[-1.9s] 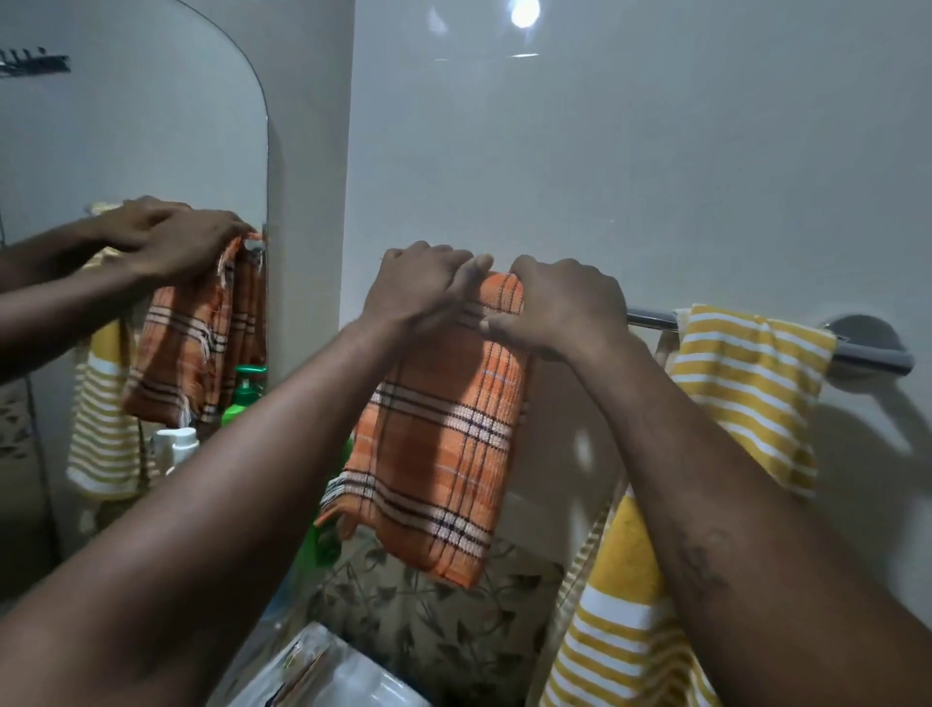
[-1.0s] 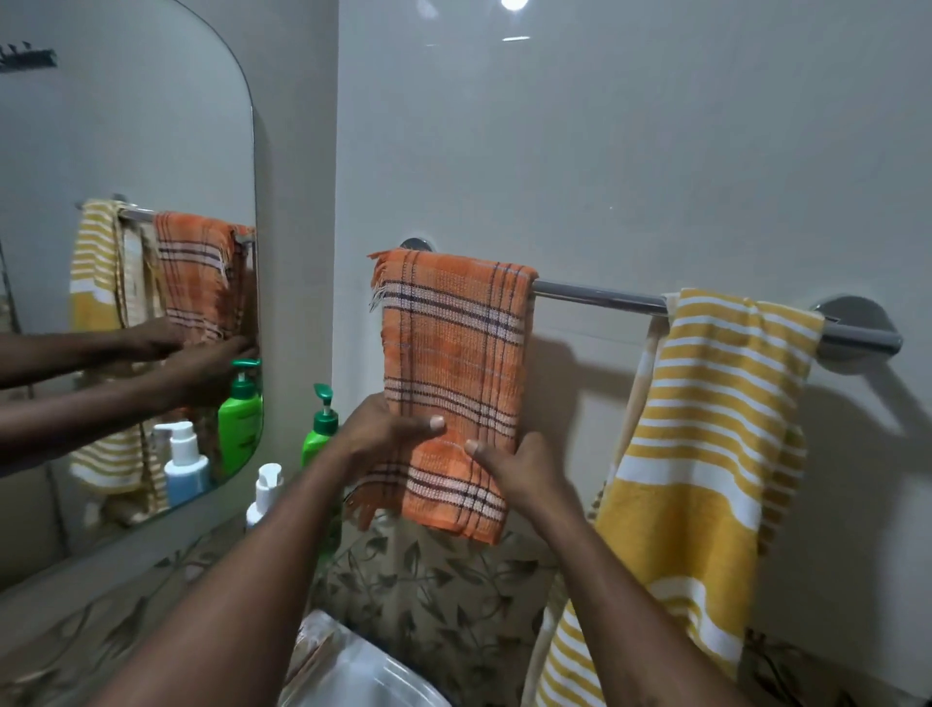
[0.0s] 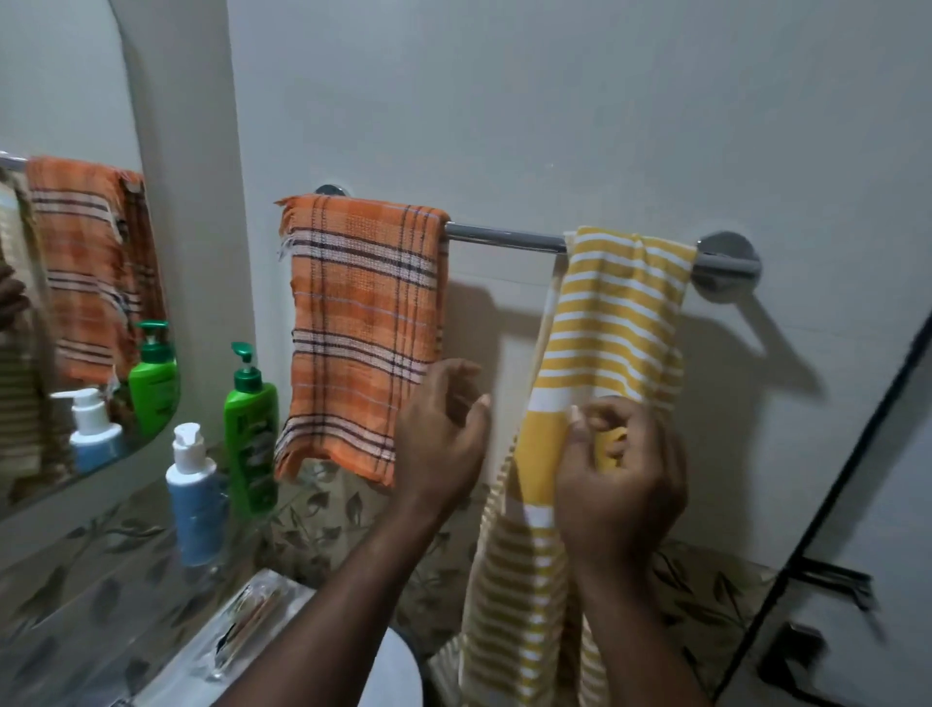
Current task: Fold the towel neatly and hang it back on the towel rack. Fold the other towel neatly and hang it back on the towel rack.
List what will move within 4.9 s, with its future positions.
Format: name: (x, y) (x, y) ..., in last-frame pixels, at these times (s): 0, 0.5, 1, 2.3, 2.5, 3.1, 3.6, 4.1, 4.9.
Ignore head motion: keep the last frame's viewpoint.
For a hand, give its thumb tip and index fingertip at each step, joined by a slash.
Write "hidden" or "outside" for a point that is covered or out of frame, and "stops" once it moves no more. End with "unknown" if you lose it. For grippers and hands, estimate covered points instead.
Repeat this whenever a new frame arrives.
yellow and white striped towel: (571, 445) (595, 485) (639, 462) outside outside outside outside outside outside
left hand: (481, 395)/(475, 373) (643, 393)/(582, 336) (545, 483)/(558, 439) outside outside outside outside outside outside
right hand: (588, 413)/(603, 410) (577, 490)/(583, 458) (610, 435)/(591, 438) outside/(574, 697) (686, 654)/(643, 652) outside outside outside (598, 687)/(599, 704)

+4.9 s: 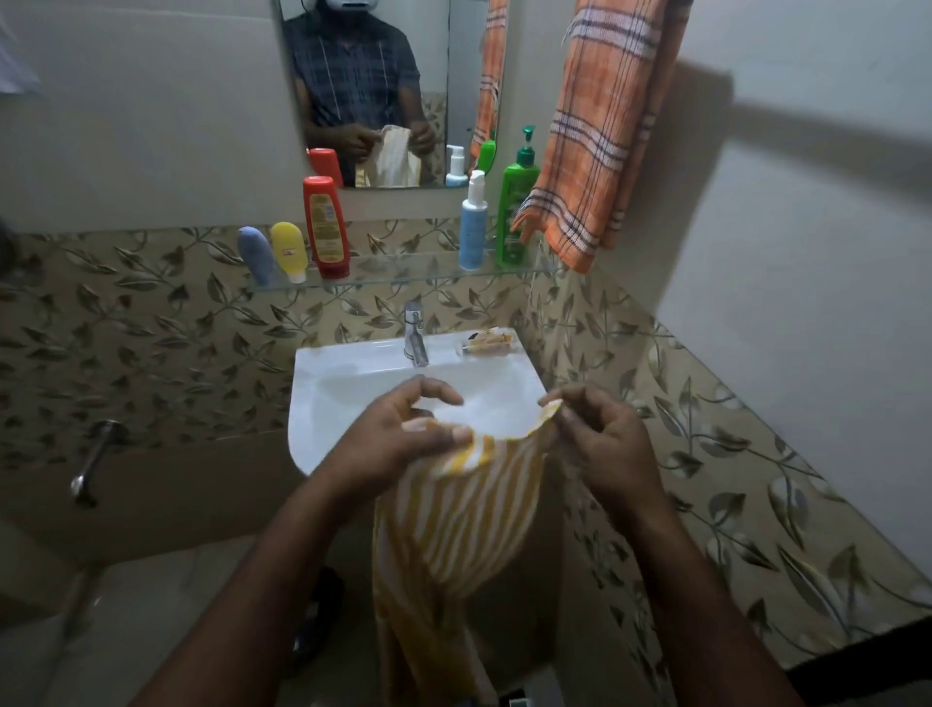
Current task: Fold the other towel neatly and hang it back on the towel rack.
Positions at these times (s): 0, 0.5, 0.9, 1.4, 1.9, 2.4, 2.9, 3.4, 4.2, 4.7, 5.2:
yellow and white striped towel: (449, 539) (450, 519) (437, 529) (452, 508) (466, 536) (458, 571) (470, 547) (449, 585) (444, 554) (437, 553) (447, 529)
left hand: (468, 432)/(459, 415) (432, 390)/(437, 391) (462, 392)/(465, 395) (443, 406)/(442, 417) (466, 403)/(471, 418) (458, 445)/(461, 452) (452, 471)/(451, 480) (452, 467)/(453, 471) (456, 451)/(456, 457) (446, 448)/(448, 451) (426, 466)/(427, 475)
right hand: (559, 410)/(543, 403) (569, 390)/(559, 376) (461, 401)/(454, 399) (543, 358)/(522, 356) (501, 369)/(495, 387) (501, 437)/(484, 437) (522, 409)/(512, 415) (442, 491)/(463, 491) (456, 457)/(474, 464) (445, 474)/(452, 461) (509, 425)/(512, 406)

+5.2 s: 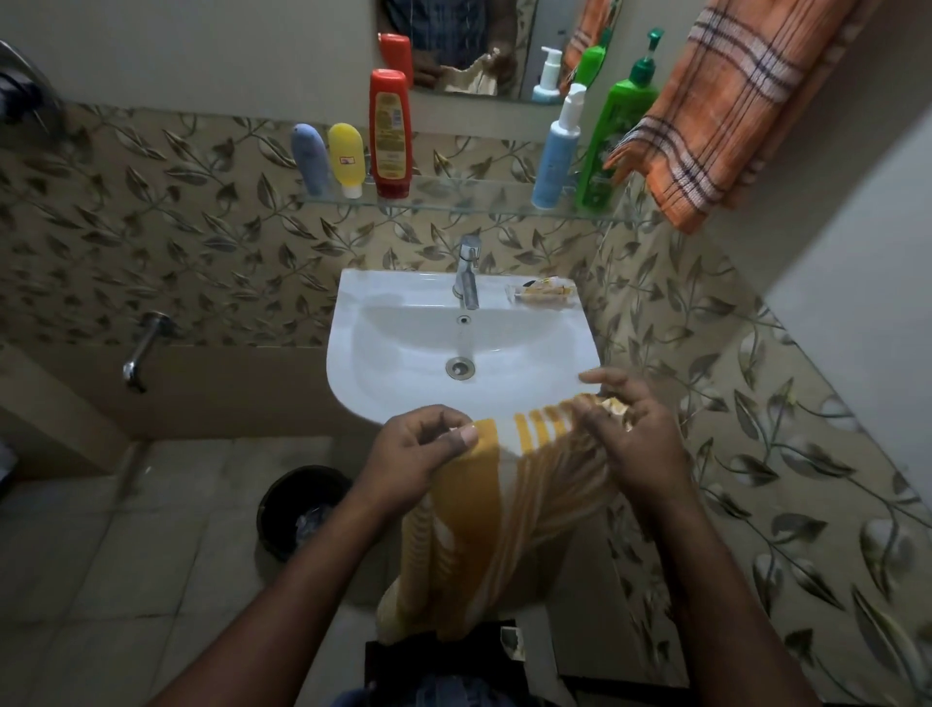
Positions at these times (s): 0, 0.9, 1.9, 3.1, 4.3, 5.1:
yellow and white striped towel: (488, 503) (479, 552) (499, 538) (497, 549) (478, 570) (494, 558)
left hand: (473, 431)/(474, 441) (514, 444)/(513, 448) (515, 471)/(507, 480) (511, 455)/(505, 455) (499, 472)/(494, 473) (488, 491)/(480, 495)
right hand: (573, 403)/(581, 383) (494, 471)/(508, 467) (574, 441)/(575, 435) (510, 456)/(526, 465) (497, 479)/(508, 488) (531, 475)/(537, 476)

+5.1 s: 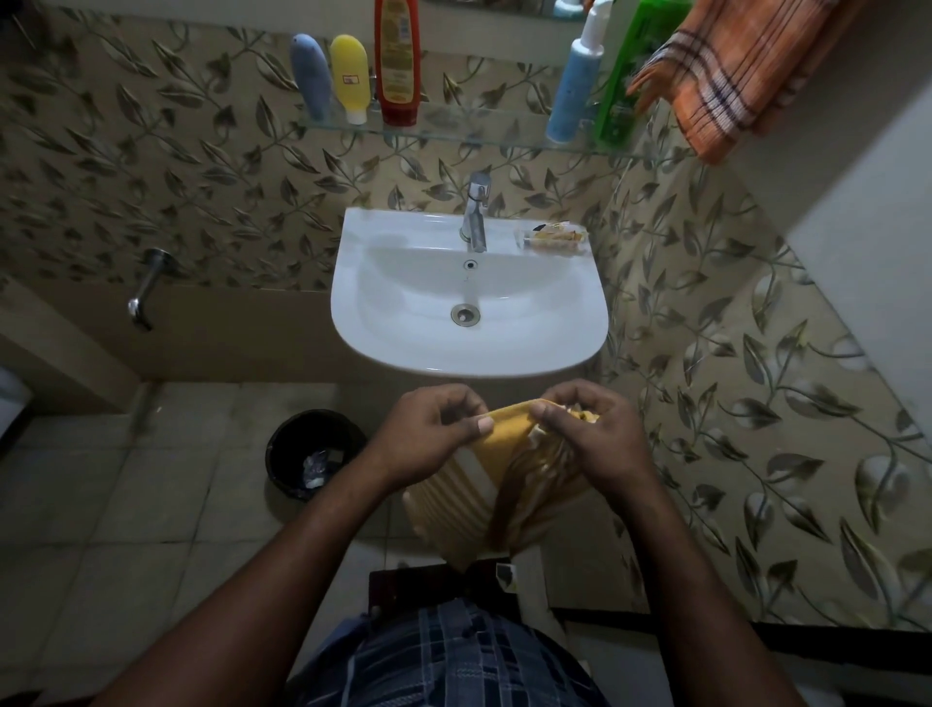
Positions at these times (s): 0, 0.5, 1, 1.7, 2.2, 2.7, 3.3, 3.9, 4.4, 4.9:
yellow and white striped towel: (495, 481) (491, 490) (487, 493) (490, 491) (495, 492) (493, 479) (472, 512) (492, 481) (482, 472) (477, 468)
left hand: (491, 419)/(483, 424) (496, 417)/(490, 422) (503, 416)/(495, 418) (503, 411)/(497, 414) (504, 408)/(495, 410) (446, 391)/(446, 378) (529, 393)/(524, 401) (505, 401)/(503, 403) (493, 379)/(487, 347) (498, 372)/(505, 369)
right hand: (534, 405)/(540, 407) (533, 414)/(542, 412) (507, 419)/(525, 427) (526, 414)/(536, 414) (506, 429)/(515, 422) (507, 433)/(513, 430) (596, 346)/(532, 368) (536, 400)/(537, 389) (504, 405)/(504, 397) (520, 374)/(526, 373)

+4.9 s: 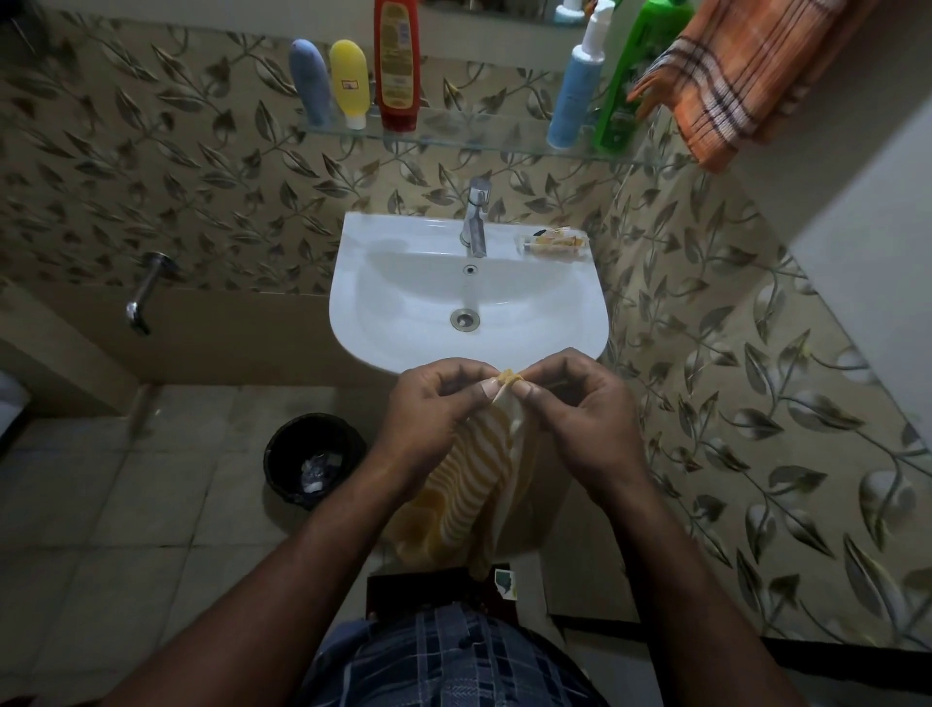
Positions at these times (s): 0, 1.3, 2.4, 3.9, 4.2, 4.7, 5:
yellow and white striped towel: (473, 481) (468, 481) (474, 478) (490, 459) (485, 465) (470, 502) (484, 482)
left hand: (496, 383)/(503, 380) (519, 390)/(511, 387) (497, 372)/(497, 371) (503, 374)/(510, 383) (500, 366)/(506, 375) (502, 396)/(510, 393) (496, 405)/(490, 403)
right hand: (518, 385)/(524, 384) (517, 389)/(530, 392) (504, 383)/(513, 387) (590, 325)/(590, 328) (582, 365)/(560, 357) (506, 405)/(507, 401) (545, 377)/(552, 375)

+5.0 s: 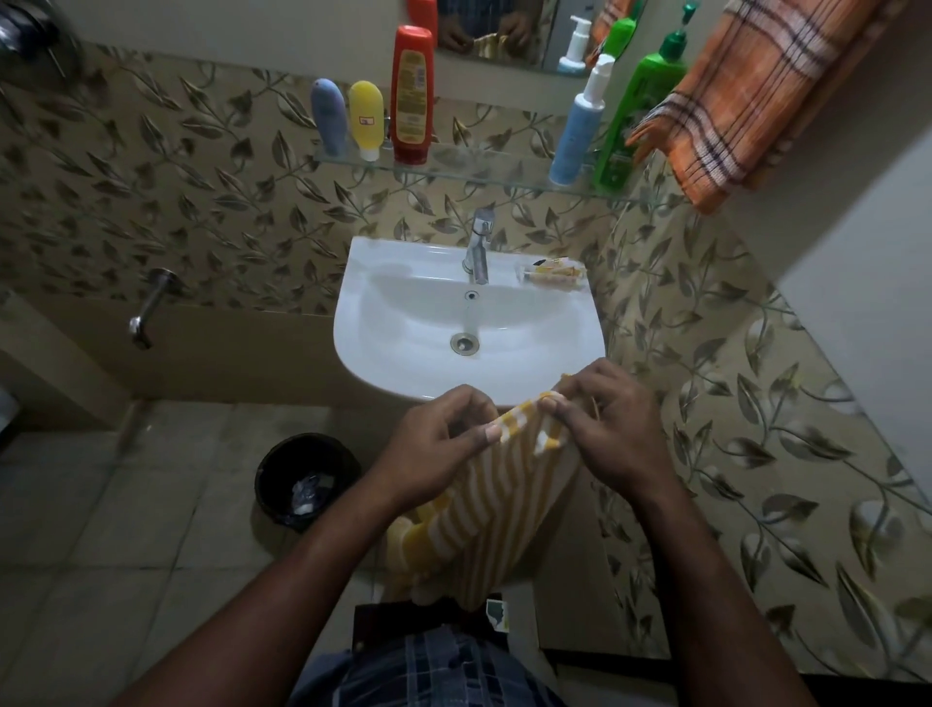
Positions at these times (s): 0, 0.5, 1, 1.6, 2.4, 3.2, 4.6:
yellow and white striped towel: (488, 503) (493, 486) (489, 477) (477, 513) (509, 499) (508, 500) (504, 492)
left hand: (502, 426)/(495, 425) (492, 434)/(482, 427) (475, 389)/(474, 400) (498, 402)/(505, 401) (516, 423)/(516, 432) (498, 403)/(499, 410) (505, 431)/(480, 433)
right hand: (548, 401)/(554, 399) (574, 382)/(585, 380) (585, 382)/(596, 380) (503, 425)/(510, 384) (571, 391)/(593, 389) (560, 394)/(573, 362) (570, 403)/(578, 391)

